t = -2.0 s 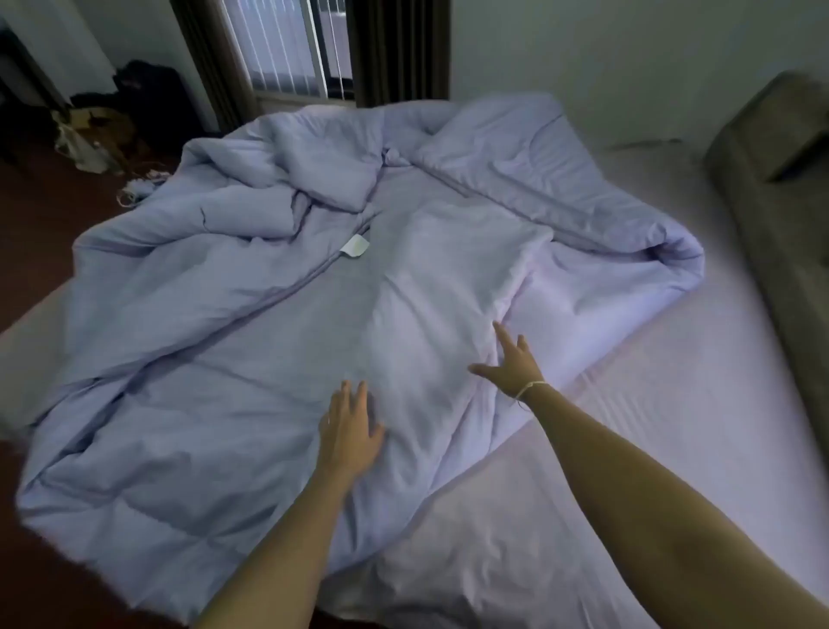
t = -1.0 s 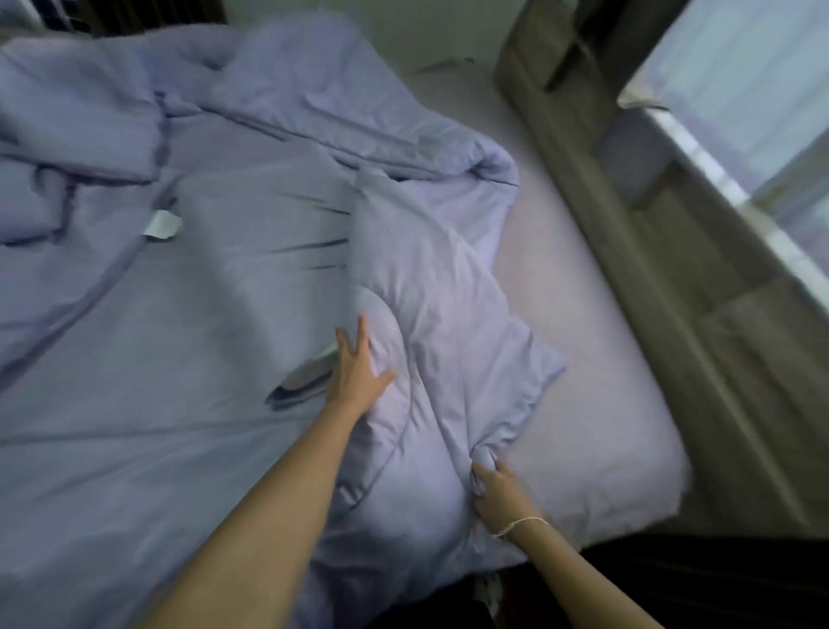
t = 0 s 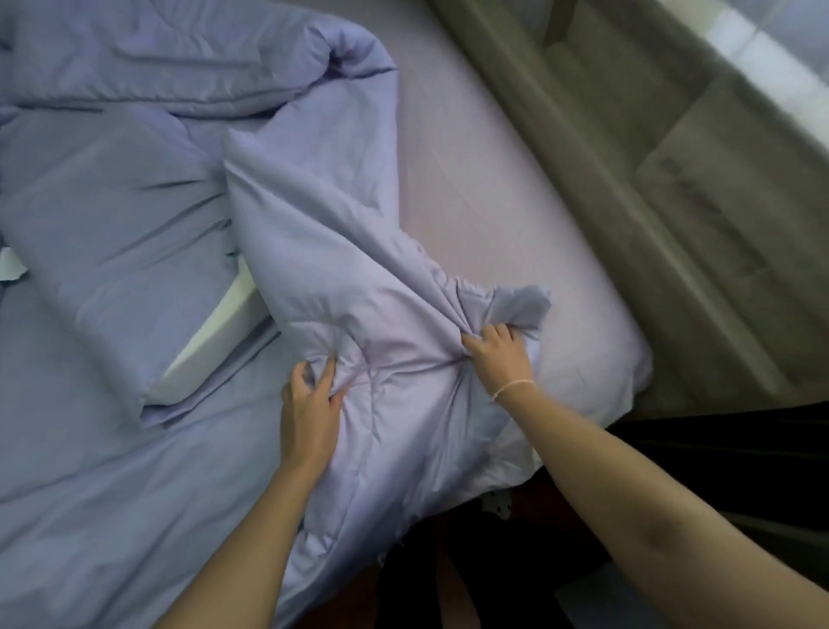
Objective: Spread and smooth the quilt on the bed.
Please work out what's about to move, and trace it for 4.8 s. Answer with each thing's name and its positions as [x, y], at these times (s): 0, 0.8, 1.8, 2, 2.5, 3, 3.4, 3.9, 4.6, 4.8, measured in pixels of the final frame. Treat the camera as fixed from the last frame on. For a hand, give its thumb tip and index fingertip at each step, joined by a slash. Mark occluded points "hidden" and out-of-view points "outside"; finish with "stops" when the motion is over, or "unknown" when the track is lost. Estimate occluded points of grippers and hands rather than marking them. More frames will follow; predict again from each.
lavender quilt: [220, 311] [415, 298] [229, 433] [166, 255] [166, 255] [166, 255] [166, 255] [166, 255] outside outside
left hand: [340, 391]/[333, 358] [530, 422]/[522, 377] [416, 458]/[395, 412] [334, 474]/[304, 433] outside outside outside outside outside outside
right hand: [482, 355]/[472, 348] [647, 447]/[662, 425] [545, 407]/[558, 363] [474, 427]/[478, 379] [210, 566]/[200, 506] outside outside outside outside outside

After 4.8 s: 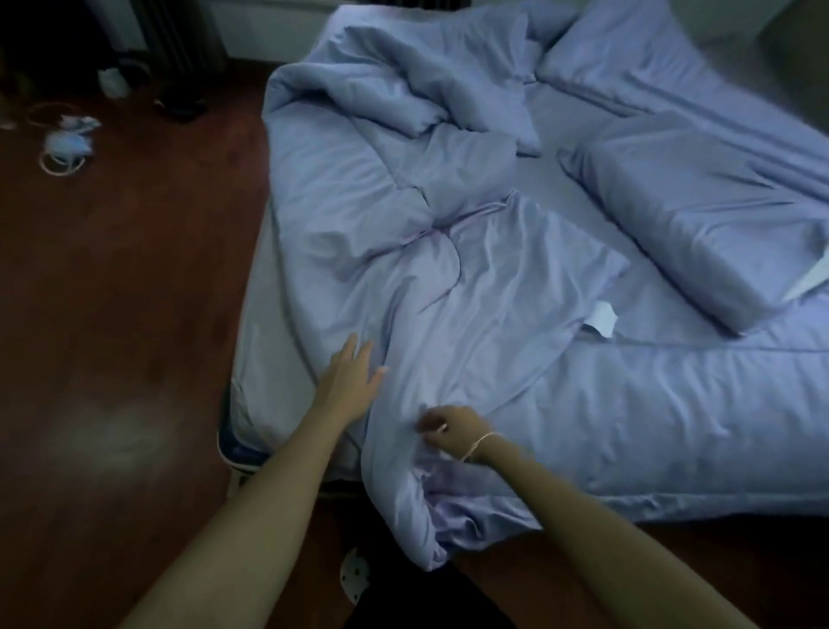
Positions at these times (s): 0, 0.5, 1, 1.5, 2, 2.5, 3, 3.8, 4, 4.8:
lavender quilt: [557, 272] [545, 256] [515, 260] [535, 251] [508, 249] [317, 263] [288, 264] [483, 247] stops
left hand: [384, 365]/[369, 338] [435, 332]/[425, 303] [331, 374]/[311, 355] [500, 355]/[468, 303] [333, 320]/[342, 270] [28, 369]/[28, 343] outside [84, 343]/[90, 310] [93, 305]/[103, 278] [151, 171]/[167, 159]
right hand: [428, 436]/[421, 428] [514, 320]/[541, 293] [490, 329]/[523, 297] [487, 301]/[494, 282] [424, 314]/[418, 301] [223, 355]/[237, 327] [191, 362]/[214, 335] [222, 361]/[241, 339] [225, 315]/[246, 296] [215, 205]/[260, 197]

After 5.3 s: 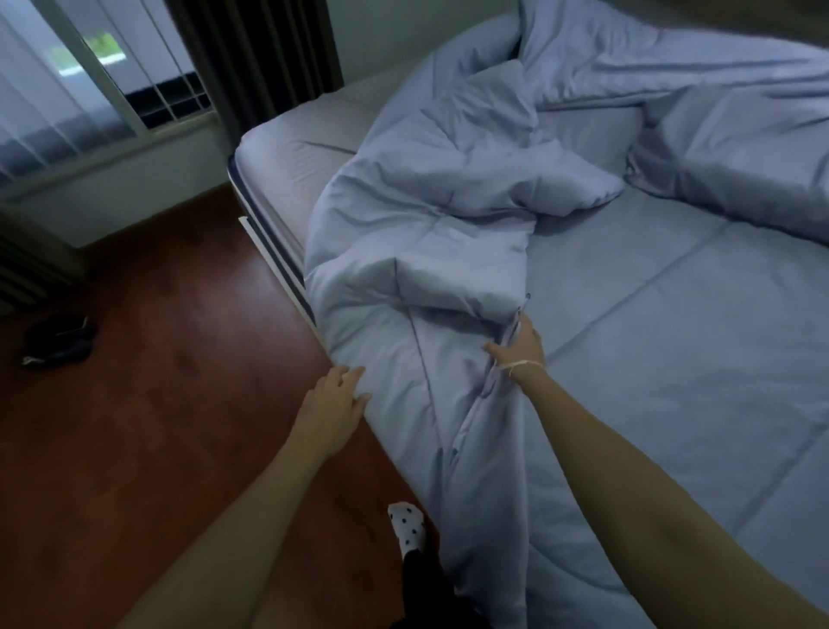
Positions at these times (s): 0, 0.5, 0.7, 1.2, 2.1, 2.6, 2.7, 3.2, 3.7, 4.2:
lavender quilt: [602, 279] [650, 331] [609, 310] [572, 319] [513, 217] [511, 207] [514, 208] [498, 226] [499, 165] [442, 107]
left hand: [367, 392]/[361, 364] [381, 321]/[382, 297] [407, 312]/[410, 284] [342, 339]/[352, 309] [345, 217]/[354, 199] [390, 204]/[401, 188] [407, 222]/[421, 203] [405, 243]/[422, 230] [346, 187]/[354, 181] [364, 77]/[358, 75]
right hand: [481, 348]/[517, 318] [469, 383]/[513, 367] [438, 399]/[441, 398] [406, 402]/[414, 402] [444, 238]/[490, 221] [425, 280]/[430, 280] [408, 297]/[413, 301] [460, 287]/[513, 263] [456, 224]/[464, 221] [350, 116]/[371, 97]

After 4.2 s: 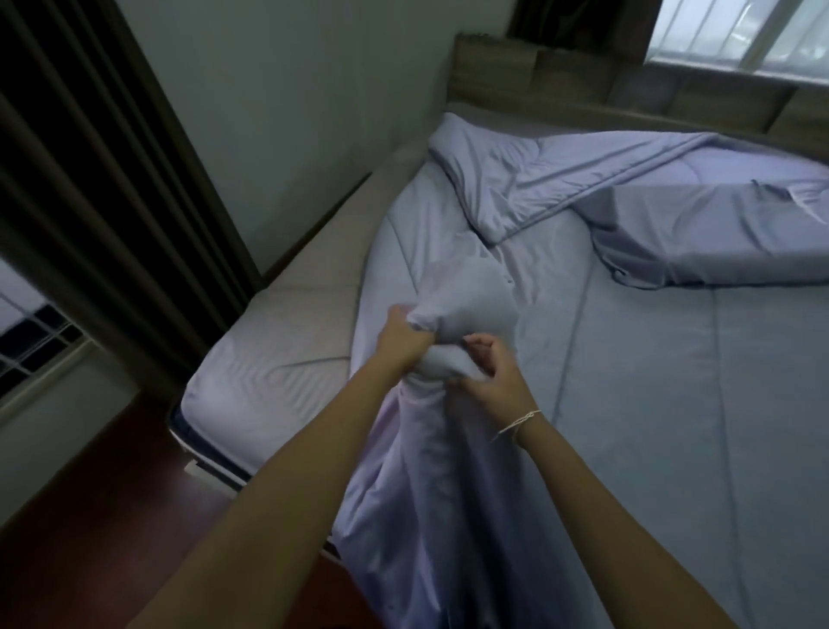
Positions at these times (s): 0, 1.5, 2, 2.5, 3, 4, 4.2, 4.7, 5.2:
lavender quilt: [596, 350] [249, 377] [261, 358] [311, 289] [356, 303] [345, 308] [657, 433] stops
left hand: [443, 324]/[409, 311] outside [30, 458]/[30, 443] [120, 355]/[127, 348] [208, 315]/[208, 309] [199, 303]/[201, 294] [205, 331]/[233, 319] [184, 283]/[201, 267] [231, 218]/[249, 212]
right hand: [454, 380]/[465, 346] [199, 438]/[233, 411] [207, 420]/[238, 391] [259, 410]/[289, 374] [260, 379]/[294, 355] [238, 379]/[283, 357] [236, 382]/[285, 358] [231, 374]/[275, 357] [252, 289]/[285, 295]

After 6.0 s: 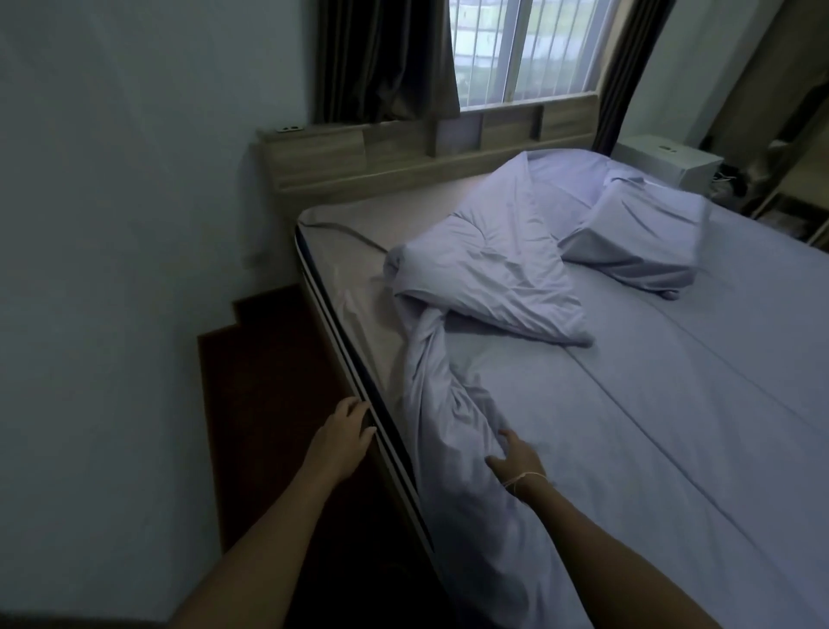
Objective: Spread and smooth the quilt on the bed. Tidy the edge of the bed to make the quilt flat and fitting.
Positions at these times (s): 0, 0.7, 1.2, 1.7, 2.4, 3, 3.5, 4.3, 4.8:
lavender quilt: [622, 363] [622, 363] [495, 245] [497, 224] [454, 213] [427, 197] [414, 185] [381, 185] [380, 219]
left hand: [374, 424]/[368, 397] [313, 292]/[310, 279] [294, 253]/[294, 249] [309, 213]/[313, 210] [363, 218]/[376, 219] [324, 201]/[332, 202] [317, 186]/[324, 181] [282, 209]/[277, 226] [267, 228]/[263, 236]
right hand: [485, 459]/[498, 436] [410, 301]/[427, 296] [426, 248]/[458, 259] [420, 257]/[428, 265] [343, 229]/[356, 236] [341, 229]/[353, 232] [311, 202]/[325, 201] [318, 212]/[332, 204] [313, 226]/[331, 216]

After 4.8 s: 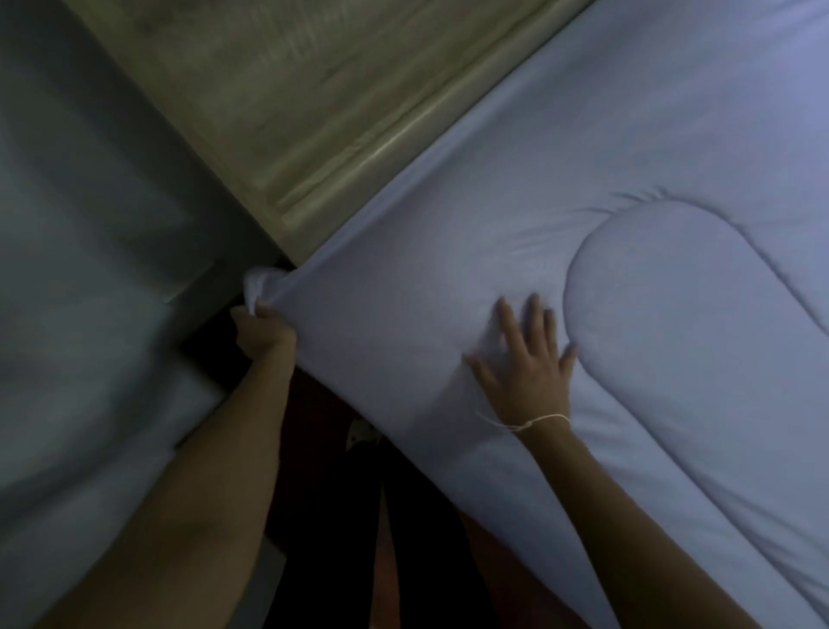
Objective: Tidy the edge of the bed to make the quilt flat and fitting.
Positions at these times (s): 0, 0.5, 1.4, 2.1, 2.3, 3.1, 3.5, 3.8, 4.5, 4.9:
lavender quilt: [622, 259] [581, 314] [588, 304] [713, 277] stops
left hand: [255, 306]/[246, 312] [271, 291]/[264, 291] [321, 301]/[282, 318] [383, 257]/[358, 235] [378, 259]/[352, 236] [591, 311]/[587, 253] [600, 486]/[608, 437] outside outside outside
right hand: [468, 357]/[504, 301] [464, 372]/[507, 314] [448, 400]/[453, 356] [518, 309]/[552, 272] [472, 356]/[503, 316] [683, 523]/[707, 480] outside/[579, 585] outside outside outside

